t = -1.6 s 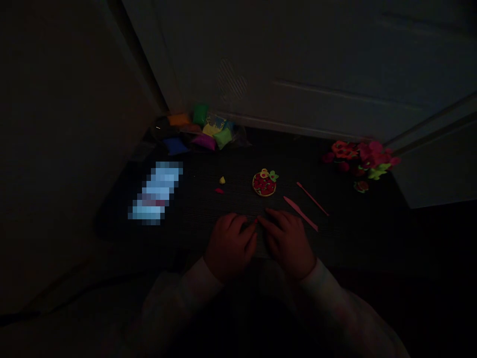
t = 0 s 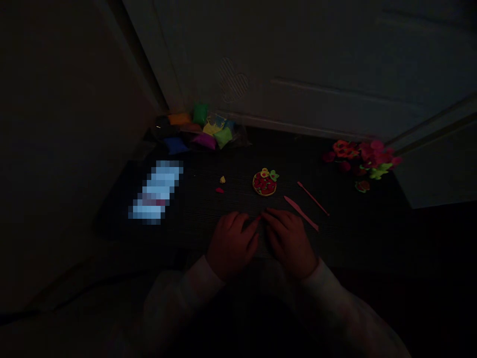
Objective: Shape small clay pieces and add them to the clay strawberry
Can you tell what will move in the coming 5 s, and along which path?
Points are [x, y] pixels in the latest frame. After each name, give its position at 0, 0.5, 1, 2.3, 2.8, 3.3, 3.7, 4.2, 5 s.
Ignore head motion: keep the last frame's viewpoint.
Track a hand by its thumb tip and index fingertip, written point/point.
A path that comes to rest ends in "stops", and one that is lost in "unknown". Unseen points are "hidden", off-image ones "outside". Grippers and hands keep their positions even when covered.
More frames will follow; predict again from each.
tiny red clay piece: hidden hidden hidden [254, 219] [270, 236] [276, 239] [278, 238] [278, 243] [273, 256]
left hand: [257, 236]/[260, 220] [258, 236]/[260, 220] [259, 234]/[261, 218] [247, 226]/[251, 222] [259, 250]/[273, 238] [264, 263]/[275, 240] [265, 263]/[277, 239] [265, 266]/[278, 247] [275, 254]/[275, 254]
right hand: [269, 229]/[261, 214] [270, 229]/[259, 215] [269, 230]/[261, 214] [261, 218]/[261, 217] [276, 243]/[273, 239] [278, 246]/[276, 243] [284, 246]/[279, 238] [282, 250]/[275, 236] [275, 259]/[269, 241]

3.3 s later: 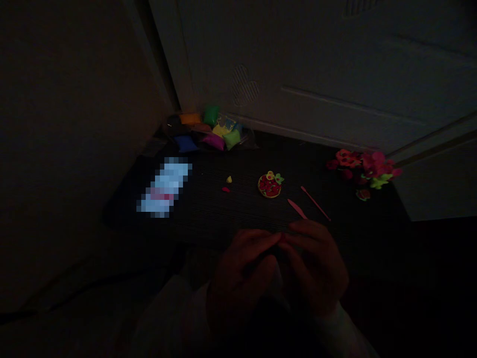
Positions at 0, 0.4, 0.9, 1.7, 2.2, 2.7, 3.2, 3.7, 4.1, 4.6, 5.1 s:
yellow clay lump: [229, 179] [229, 179] [229, 179] [229, 179] [229, 179] [229, 179] [229, 179] [230, 180] [264, 204] [272, 220] [262, 210]
tiny red clay piece: [282, 237] [285, 236] [285, 240] [280, 252] [277, 241] [283, 196] [272, 196] hidden hidden hidden hidden
left hand: [271, 258]/[282, 237] [272, 258]/[284, 236] [272, 261]/[286, 243] [282, 250]/[281, 250] [276, 243]/[275, 243] [263, 208]/[268, 211] [253, 204]/[258, 204] [233, 181]/[231, 177] [264, 205]/[266, 204] [274, 217]/[279, 223] [266, 209]/[267, 214]
right hand: [284, 244]/[283, 240] [290, 244]/[286, 235] [288, 248]/[283, 234] [281, 256]/[278, 237] [283, 247]/[280, 241] [285, 199]/[282, 194] [277, 199]/[273, 196] [273, 217]/[267, 212] [281, 215]/[273, 205] [281, 233]/[273, 219] [283, 222]/[280, 223]

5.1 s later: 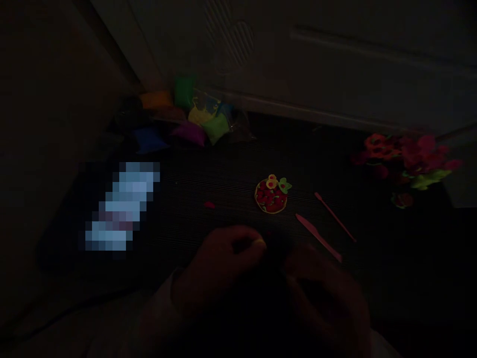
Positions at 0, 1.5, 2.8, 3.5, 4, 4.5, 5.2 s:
yellow clay lump: [259, 243] [234, 196] stops
small yellow clay strip: hidden hidden [251, 328] [246, 313] hidden hidden hidden
left hand: [264, 243]/[267, 247] [249, 246]/[255, 235] [225, 237]/[285, 261] [207, 240]/[256, 219] [198, 239]/[241, 225] [198, 235]/[227, 227] [253, 264]/[263, 257]
right hand: [291, 275]/[287, 282] [299, 249]/[286, 238] outside/[248, 335] outside/[243, 316] [275, 288]/[271, 281] [278, 287]/[276, 261] [276, 292]/[272, 264]

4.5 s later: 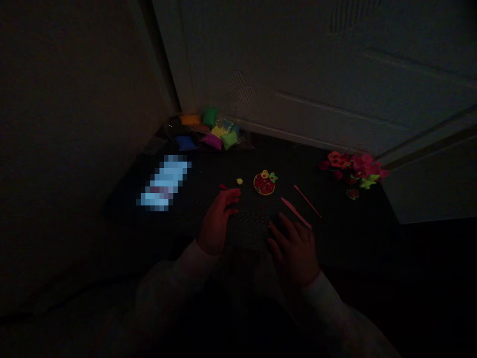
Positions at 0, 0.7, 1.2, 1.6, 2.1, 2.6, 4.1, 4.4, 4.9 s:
pink plastic clay knife: [297, 213] [297, 213] [297, 213] [297, 213] [297, 205] [275, 239] [294, 216] [298, 219] [298, 219]
tiny yellow clay bit: hidden hidden hidden hidden hidden hidden [250, 215] [248, 210] [244, 202]
left hand: [222, 191]/[238, 192] [253, 214]/[259, 212] [256, 221]/[261, 219] [262, 230]/[268, 225] [265, 230]/[264, 231] [264, 232]/[264, 233] [248, 217]/[254, 212] [243, 206]/[247, 204] [244, 206]/[245, 199]
right hand: [269, 243]/[268, 228] [267, 247]/[265, 230] [268, 246]/[266, 228] [287, 229]/[286, 215] [299, 211]/[297, 211] [278, 243]/[271, 238] [292, 219]/[292, 213] [269, 234]/[268, 225] [270, 228]/[267, 227]

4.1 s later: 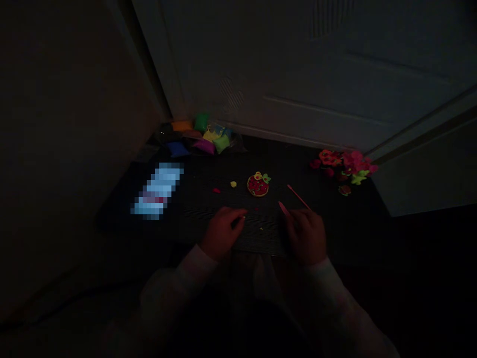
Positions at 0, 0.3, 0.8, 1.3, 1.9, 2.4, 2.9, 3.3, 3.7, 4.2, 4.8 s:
small yellow clay strip: [262, 229] [262, 229] hidden hidden hidden hidden hidden hidden [270, 221] hidden hidden
tiny yellow clay bit: [244, 217] [241, 212] [237, 204] stops
left hand: [243, 218]/[248, 213] [237, 209]/[241, 206] [238, 208]/[239, 202] [237, 207]/[238, 202] [237, 207]/[238, 203] [237, 207]/[238, 203] [237, 207]/[238, 203] [236, 206]/[238, 202] [256, 219]/[258, 211] [267, 232]/[270, 229] [271, 251]/[274, 245]
right hand: [286, 218]/[286, 212] [265, 234]/[263, 226] [265, 229]/[263, 227] [262, 244]/[256, 233] [260, 243]/[257, 227] [265, 240]/[262, 224] [264, 240]/[260, 226] [266, 242]/[262, 226] [287, 228]/[267, 216] [280, 241]/[271, 233] [273, 257]/[272, 248]

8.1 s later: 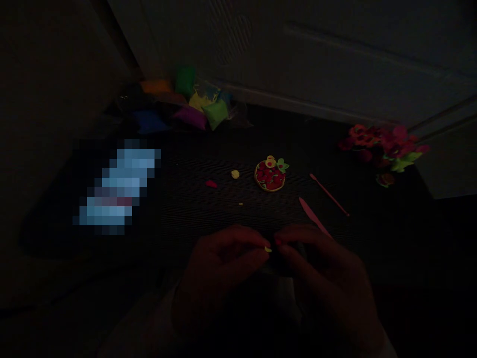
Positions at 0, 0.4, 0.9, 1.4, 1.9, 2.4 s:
small yellow clay strip: [268, 250] [277, 261] [279, 265] [283, 268] [281, 261] [281, 259]
left hand: [266, 254]/[270, 249] [274, 263]/[281, 260] [277, 266]/[281, 260] [282, 270]/[286, 266] [277, 260]/[277, 245] [279, 260]/[271, 243]
right hand: [282, 247]/[279, 243] [289, 265]/[287, 257] [288, 273]/[293, 268] [288, 279]/[291, 274] [283, 270]/[284, 266] [285, 273]/[283, 267]

